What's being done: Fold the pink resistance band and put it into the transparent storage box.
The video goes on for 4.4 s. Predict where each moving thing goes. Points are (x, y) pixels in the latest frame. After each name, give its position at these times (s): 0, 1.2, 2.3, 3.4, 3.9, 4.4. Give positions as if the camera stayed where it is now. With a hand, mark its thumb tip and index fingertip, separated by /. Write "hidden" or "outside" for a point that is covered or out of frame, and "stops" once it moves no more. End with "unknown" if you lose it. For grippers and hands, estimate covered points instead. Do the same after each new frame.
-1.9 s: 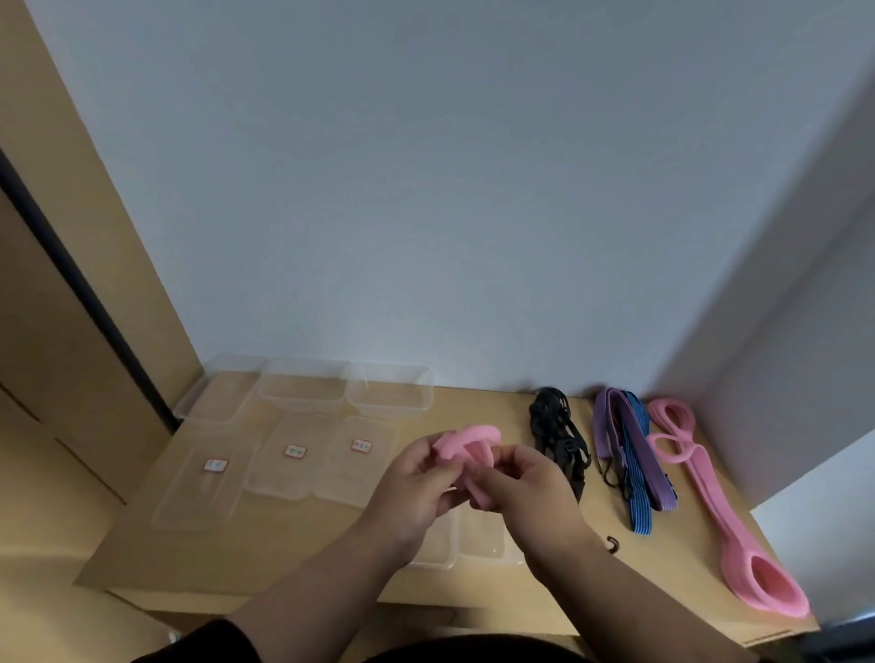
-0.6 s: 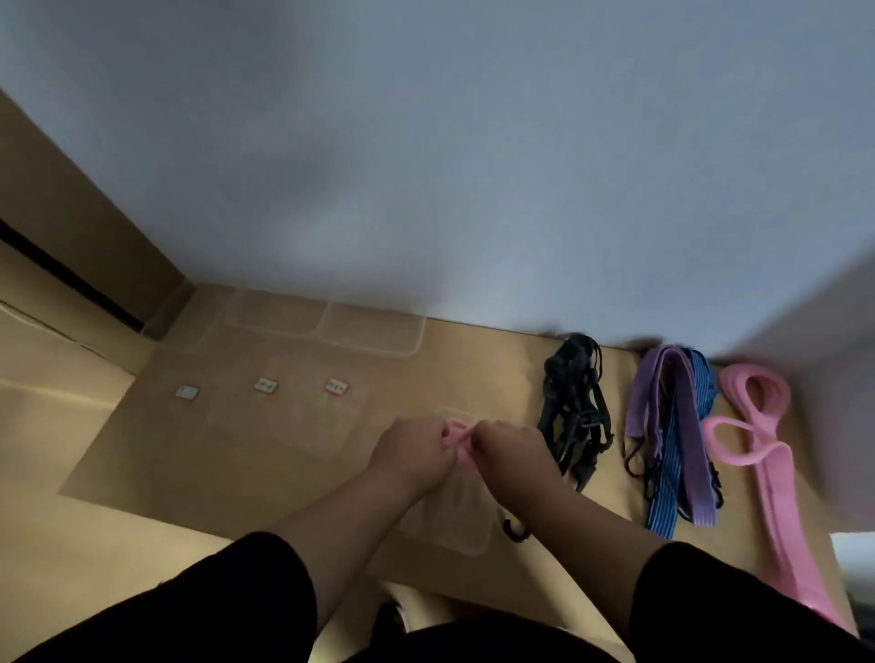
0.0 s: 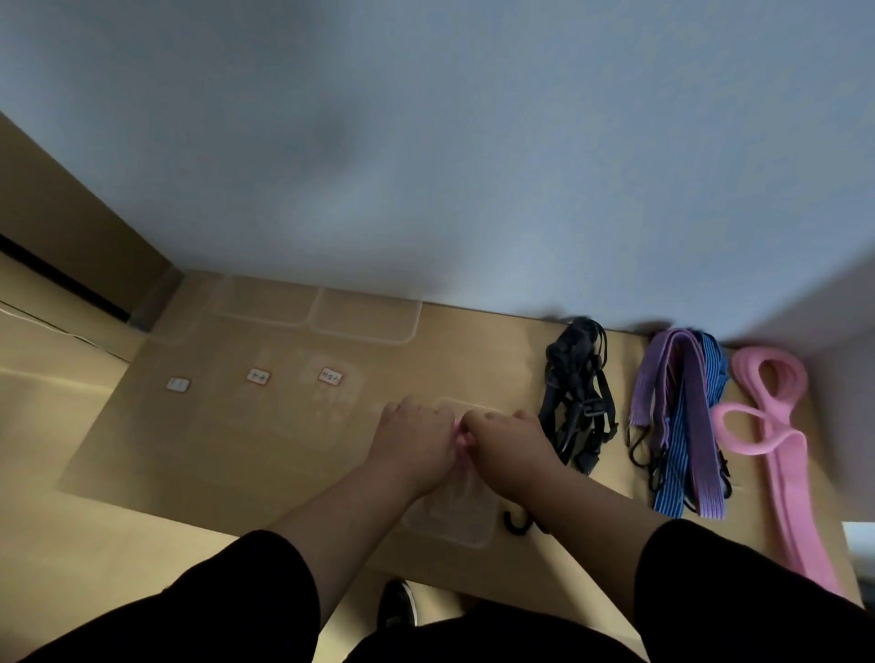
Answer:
pink resistance band: (462, 436) (475, 453) stops
pink resistance band: (794, 495) (794, 495) (794, 495) (847, 514) (873, 451) (849, 516)
left hand: (458, 422)/(443, 422) (454, 449)/(462, 415) (742, 569)/(745, 526) outside outside outside
right hand: (464, 437)/(466, 434) (510, 471)/(504, 449) (844, 618)/(815, 573) outside outside outside

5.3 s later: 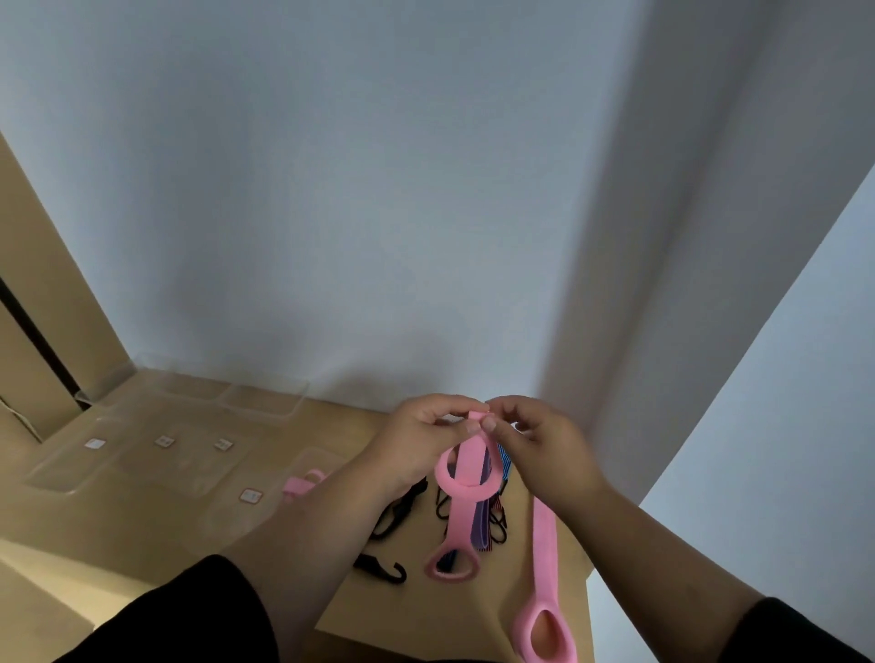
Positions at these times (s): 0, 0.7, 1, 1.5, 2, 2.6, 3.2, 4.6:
pink resistance band: (468, 472) (458, 453) (459, 470) (451, 472) (435, 466) (428, 470) (435, 495) (432, 484)
left hand: (476, 424)/(489, 409) (456, 466)/(471, 463) (456, 457)/(470, 466) (439, 469)/(467, 448) (432, 451)/(441, 450) (433, 468)/(437, 453) (442, 477)/(452, 463) (427, 460)/(448, 463)
right hand: (487, 417)/(480, 417) (474, 380)/(474, 386) (461, 408)/(456, 411) (467, 462)/(454, 452) (487, 498)/(449, 469) (462, 467)/(449, 471) (430, 469)/(435, 447) (463, 506)/(432, 459)

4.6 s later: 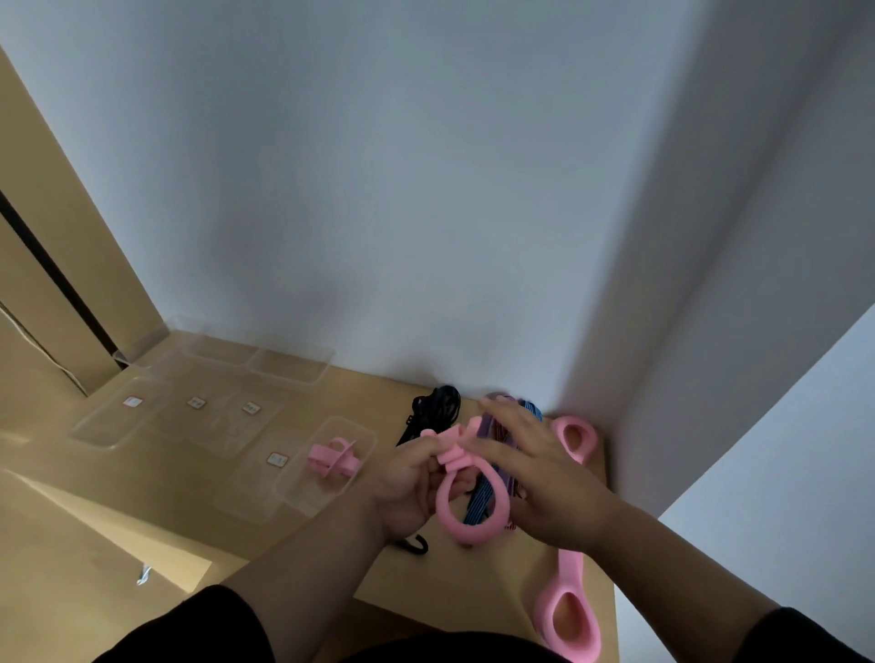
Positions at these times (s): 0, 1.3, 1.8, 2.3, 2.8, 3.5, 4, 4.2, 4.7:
pink resistance band: (458, 465) (434, 477) (362, 480) (317, 451) (330, 457) (338, 470) stops
pink resistance band: (570, 561) (570, 561) (570, 561) (570, 561) (570, 561) (570, 561) (570, 561) (570, 561) (637, 500)
left hand: (453, 440)/(476, 444) (435, 481)/(439, 468) (354, 475)/(359, 462) (312, 462)/(321, 446) (325, 465)/(333, 452) (362, 454)/(388, 425) (455, 493)/(473, 467) (505, 533)/(521, 501) (553, 646)/(570, 623)
right hand: (490, 490)/(459, 440) (442, 453)/(442, 460) (355, 455)/(365, 452) (316, 463)/(324, 442) (320, 465)/(341, 437) (373, 452)/(400, 425) (470, 507)/(489, 477) (524, 548)/(534, 515) outside/(573, 635)

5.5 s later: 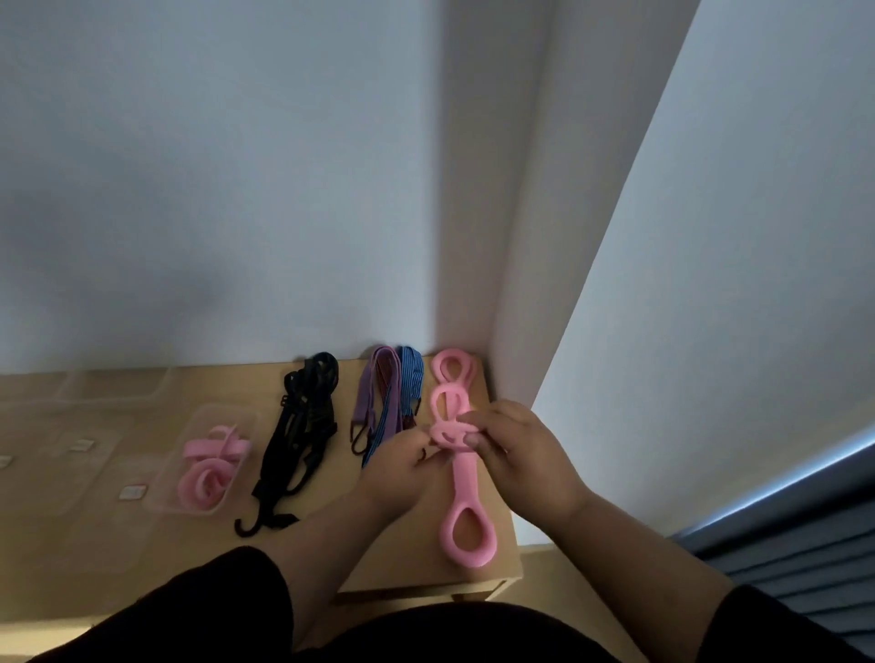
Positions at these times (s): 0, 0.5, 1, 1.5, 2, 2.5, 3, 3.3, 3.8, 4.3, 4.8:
pink resistance band: (453, 427) (434, 413) (421, 418) (429, 409) (442, 419) (432, 419) (410, 412) (407, 418) (423, 419) (421, 419) (406, 432)
left hand: (458, 447)/(465, 440) (435, 414)/(441, 394) (423, 376)/(430, 356) (426, 392)/(424, 369) (430, 404)/(437, 407) (392, 381)/(430, 390) (408, 409)/(418, 387) (404, 415)/(414, 392) (423, 432)/(427, 397) (396, 415)/(419, 414) (389, 447)/(406, 415)
right hand: (468, 434)/(455, 420) (447, 430)/(437, 414) (435, 422)/(439, 408) (433, 363)/(424, 372) (436, 333)/(432, 347) (428, 407)/(418, 401) (416, 482)/(403, 428) (421, 453)/(416, 443) (425, 402)/(417, 397) (423, 397)/(416, 389) (424, 409)/(409, 413)

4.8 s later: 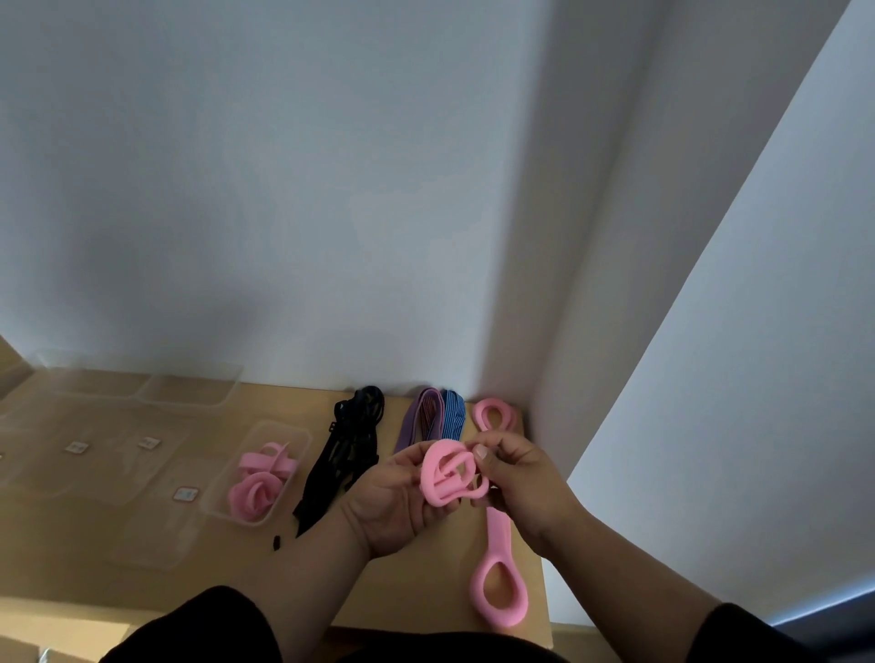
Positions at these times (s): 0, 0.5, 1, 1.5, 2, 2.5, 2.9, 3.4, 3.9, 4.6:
pink resistance band: (453, 473) (443, 482) (430, 500) (385, 499) (290, 520) (213, 476) (228, 435) (267, 444) (271, 457) (252, 443)
left hand: (450, 482)/(462, 455) (440, 469)/(449, 459) (418, 482)/(432, 486) (382, 490)/(393, 471) (285, 532)/(294, 495) (209, 483)/(219, 463) (224, 446)/(237, 430) (259, 451)/(272, 428) (263, 454)/(276, 440) (193, 464)/(213, 458)
right hand: (479, 451)/(463, 453) (460, 474)/(448, 456) (425, 525)/(435, 500) (386, 506)/(390, 506) (287, 537)/(292, 509) (219, 489)/(233, 496) (236, 435)/(241, 442) (265, 441)/(282, 429) (294, 472)/(291, 459) (243, 437)/(269, 435)

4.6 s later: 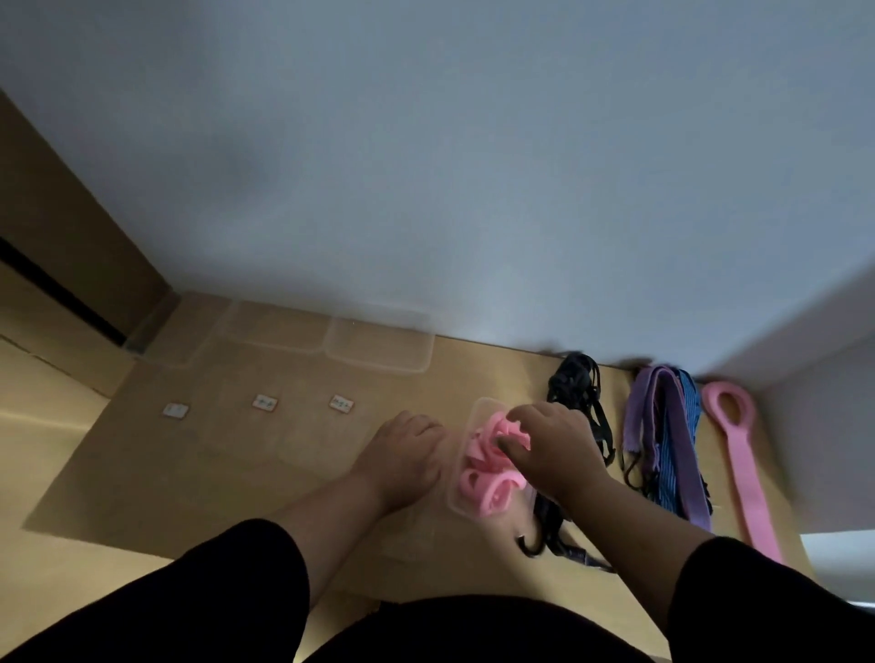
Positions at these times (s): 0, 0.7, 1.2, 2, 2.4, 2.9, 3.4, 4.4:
transparent box lid with label: (407, 517) (390, 512) (395, 498) (501, 469) stops
left hand: (439, 460)/(439, 442) (344, 592)/(336, 561) (357, 550)/(350, 504) (487, 513)/(483, 442) (492, 511)/(462, 449) (486, 516)/(450, 453) (475, 515)/(451, 451) (535, 508)/(471, 437)
right hand: (497, 434)/(510, 425) (394, 463)/(396, 438) (392, 426)/(387, 426) (497, 415)/(510, 382) (477, 428)/(493, 387) (474, 435)/(488, 390) (463, 444)/(480, 392) (483, 434)/(491, 393)

